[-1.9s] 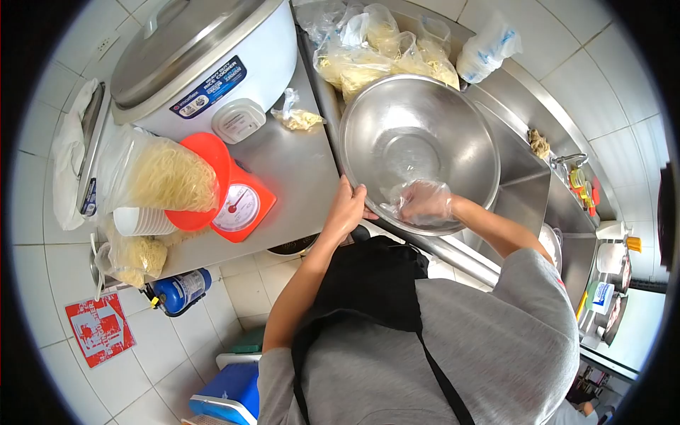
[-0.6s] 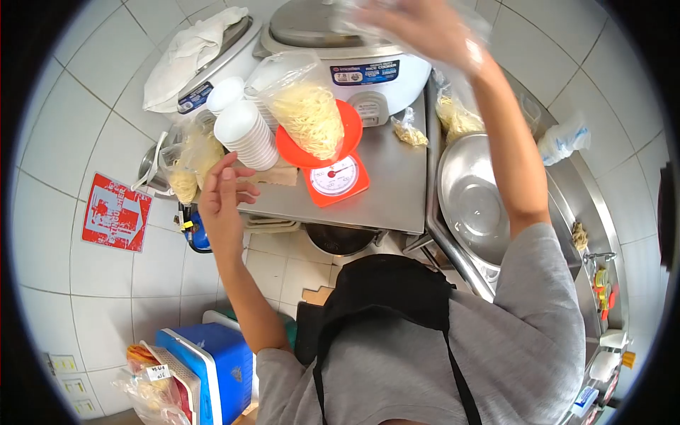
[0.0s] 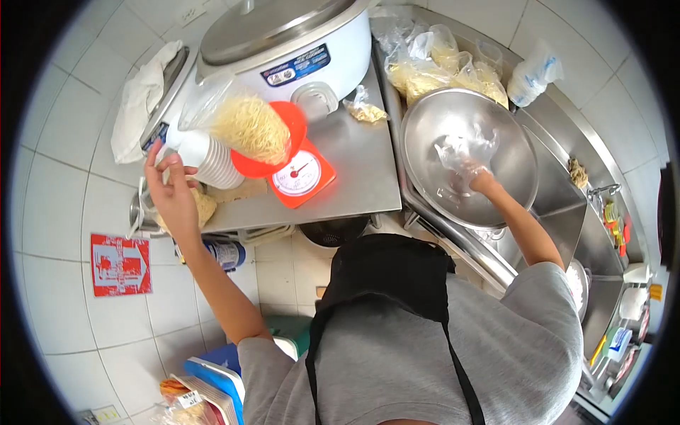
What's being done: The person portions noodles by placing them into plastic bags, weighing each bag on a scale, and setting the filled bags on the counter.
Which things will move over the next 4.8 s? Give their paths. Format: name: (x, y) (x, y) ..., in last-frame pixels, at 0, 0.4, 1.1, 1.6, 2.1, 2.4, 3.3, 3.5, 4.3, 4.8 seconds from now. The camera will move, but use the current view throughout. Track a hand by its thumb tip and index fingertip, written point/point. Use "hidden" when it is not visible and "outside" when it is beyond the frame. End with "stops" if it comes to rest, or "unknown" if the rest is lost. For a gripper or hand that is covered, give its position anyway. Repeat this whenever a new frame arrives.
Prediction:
clear bag of yellow noodles: (244, 124) (249, 119) (249, 121) (249, 121) (249, 121) (249, 121) (249, 121) (249, 121) (214, 133) (216, 226)
clear bag of yellow noodles: (412, 76) (412, 76) (412, 76) (412, 76) (412, 76) (412, 76) (413, 76) (410, 61) (267, 83) (250, 123)
left hand: (174, 155)/(164, 141) (201, 104)/(202, 90) (162, 110)/(171, 105) (163, 153)/(159, 137) (181, 161)/(180, 117) (206, 229)/(209, 200) (186, 135)/(172, 119) (194, 120)/(177, 106) (157, 127)/(159, 128) (154, 222)/(155, 221)
right hand: (463, 174)/(455, 167) (466, 164)/(465, 151) (444, 157)/(438, 147) (477, 173)/(469, 169) (283, 35)/(268, 25) (410, 42)/(410, 42) (425, 67)/(428, 66) (421, 35)/(429, 35) (238, 27)/(254, 21) (217, 95)/(231, 85)

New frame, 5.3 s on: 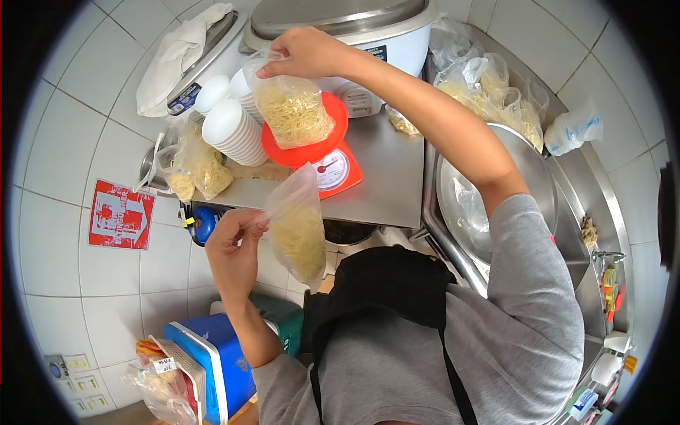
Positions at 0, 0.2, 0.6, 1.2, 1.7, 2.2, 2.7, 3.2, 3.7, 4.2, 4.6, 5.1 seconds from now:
clear bag of yellow noodles: (296, 232) (313, 218) (410, 179) (407, 173) (407, 173) (407, 173) (407, 173) (407, 173) (407, 173) (407, 173) (393, 168) (387, 164)
left hand: (263, 219)/(261, 216) (285, 218)/(284, 216) (388, 170)/(390, 165) (386, 183)/(378, 166) (319, 167)/(323, 159) (483, 221)/(482, 211) (501, 210)/(504, 198) (492, 183)/(489, 174) (466, 180)/(462, 174) (343, 187)/(322, 167) (374, 144)/(378, 145) (235, 102)/(234, 81)
right hand: (258, 77)/(287, 62) (253, 69)/(290, 59) (267, 50)/(297, 50) (252, 47)/(287, 50) (550, 184)/(550, 201) (487, 235)/(482, 228) (478, 164)/(495, 141) (430, 106)/(458, 71) (365, 111)/(360, 62) (278, 85)/(273, 76) (290, 87)/(287, 77) (269, 50)/(268, 44)

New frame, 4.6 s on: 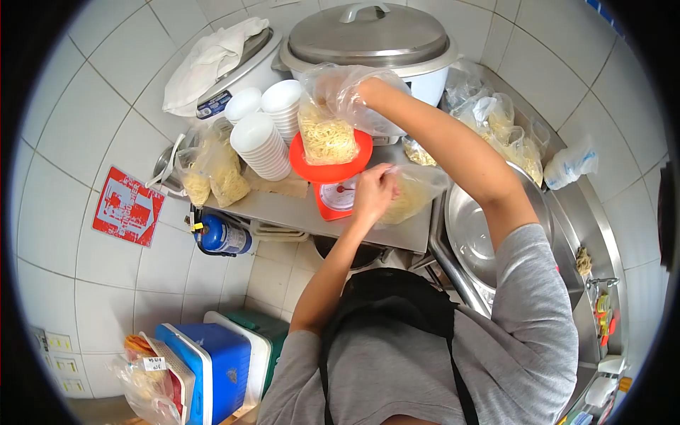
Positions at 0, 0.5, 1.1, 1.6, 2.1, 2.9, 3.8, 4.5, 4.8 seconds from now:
clear bag of yellow noodles: (407, 194) (401, 191) (401, 191) (401, 191) (401, 194) (399, 196) (404, 159) (324, 127) (327, 127)
clear bag of yellow noodles: (326, 130) (326, 130) (326, 130) (326, 130) (326, 130) (326, 130) (314, 116) (246, 220) (273, 231)
long noodle strand: hidden hidden hidden hidden (428, 97) (410, 160) hidden hidden hidden
left hand: (396, 170)/(398, 171) (282, 113)/(283, 93) unknown
right hand: (328, 108)/(326, 100) (316, 72)/(315, 66) unknown

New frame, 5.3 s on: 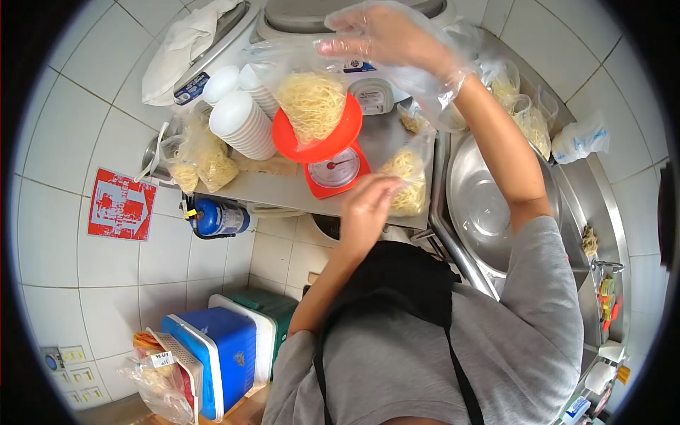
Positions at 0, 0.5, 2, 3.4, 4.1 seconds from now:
clear bag of yellow noodles: (308, 100) (305, 97) (242, 117) (286, 102) (286, 102)
left hand: (391, 192)/(393, 183) (316, 161)/(313, 141) (192, 59)/(200, 75) (234, 76)/(233, 65) (240, 72)/(225, 57)
right hand: (331, 48)/(340, 26) (322, 64)/(344, 59) (323, 107)/(325, 100) (333, 128)/(342, 118) (401, 184)/(404, 157)

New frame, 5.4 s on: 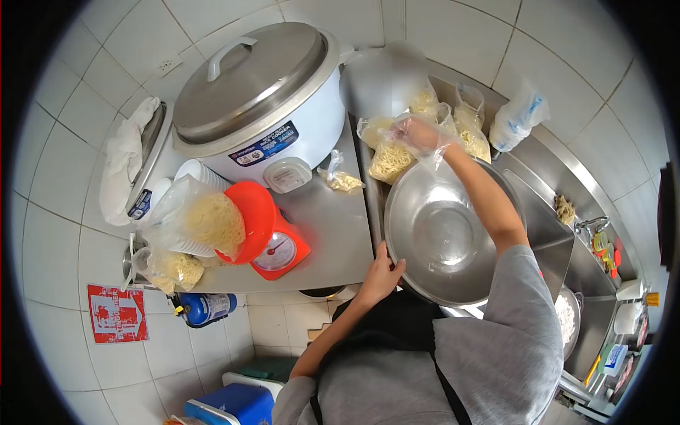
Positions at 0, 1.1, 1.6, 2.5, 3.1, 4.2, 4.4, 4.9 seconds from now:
clear bag of yellow noodles: (205, 219) (175, 236) (229, 359) (266, 346) (274, 336) (219, 211) stops
clear bag of yellow noodles: (374, 132) (361, 104) (227, 209) (231, 231) (226, 209) (351, 213) (346, 218) (346, 212)
left hand: (404, 260)/(391, 245) (131, 229)/(136, 225) (183, 356)/(189, 357) (238, 350)/(238, 350) (246, 339)/(245, 343) (178, 204)/(181, 200) (176, 200)/(176, 199) (168, 246)/(151, 239)
right hand: (395, 138)/(394, 134) (356, 73)/(366, 65) (195, 172)/(198, 160) (211, 237)/(191, 217) (195, 189)/(194, 183) (352, 199)/(349, 186) (345, 216)/(343, 206) (348, 224)/(341, 215)

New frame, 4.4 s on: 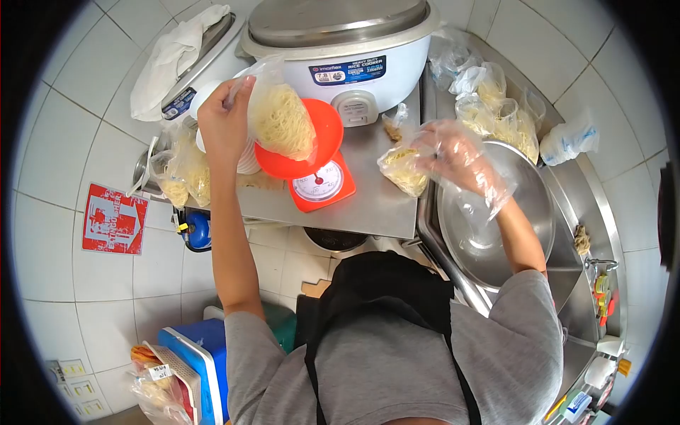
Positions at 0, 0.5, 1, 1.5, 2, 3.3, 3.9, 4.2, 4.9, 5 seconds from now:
left hand: (254, 80)/(249, 84) (234, 119)/(208, 111) (402, 157)/(397, 139) (399, 147)/(393, 130) (382, 157)/(374, 140) unknown
right hand: (424, 157)/(425, 147) (424, 166)/(420, 155) (419, 166)/(426, 163) (408, 152)/(413, 151) (416, 130)/(416, 123) unknown

